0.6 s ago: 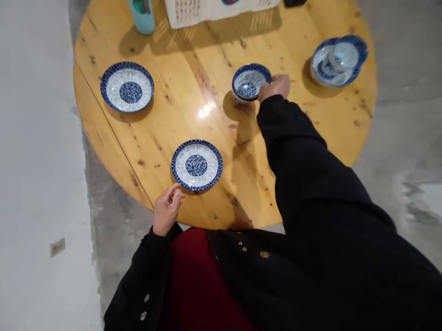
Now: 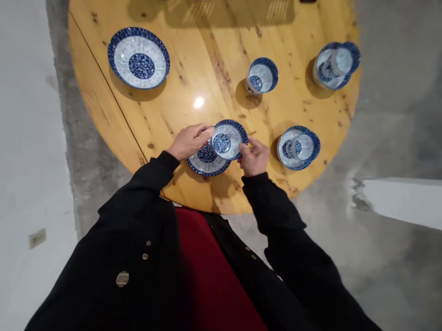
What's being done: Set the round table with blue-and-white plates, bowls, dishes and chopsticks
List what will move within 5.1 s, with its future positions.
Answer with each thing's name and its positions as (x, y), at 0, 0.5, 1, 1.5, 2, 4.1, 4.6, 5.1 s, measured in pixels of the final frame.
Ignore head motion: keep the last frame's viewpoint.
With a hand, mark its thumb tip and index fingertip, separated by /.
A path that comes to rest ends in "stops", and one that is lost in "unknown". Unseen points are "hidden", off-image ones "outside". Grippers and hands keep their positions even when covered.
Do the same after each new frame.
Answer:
blue-and-white bowl: (229, 140) (212, 151) (207, 152) (207, 152) (208, 151) (207, 154) (207, 154) hidden
blue-and-white bowl: (262, 76) (262, 76) (262, 76) (262, 76) (262, 76) (255, 80) (230, 77) (144, 53)
left hand: (210, 131)/(213, 133) (207, 139)/(214, 136) (207, 139)/(214, 135) (206, 140)/(213, 137) (207, 140)/(213, 137) (185, 141)/(189, 144) (175, 124)/(182, 128) (123, 44)/(135, 61)
right hand: (239, 143)/(239, 142) (224, 160)/(224, 158) (221, 163)/(222, 162) (220, 163)/(222, 163) (221, 163)/(222, 163) (253, 94)/(252, 92) (231, 95)/(232, 96) (154, 72)/(158, 78)

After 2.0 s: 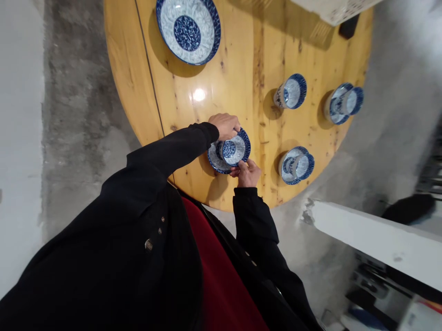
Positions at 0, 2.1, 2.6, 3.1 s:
blue-and-white bowl: (291, 93) (287, 91) (281, 80) (210, 18)
left hand: (233, 136)/(238, 134) (220, 131)/(219, 135) (215, 110)/(216, 116) outside/(190, 21)
right hand: (240, 162)/(239, 161) (280, 103)/(281, 101) (274, 98)/(274, 100) (211, 43)/(211, 52)

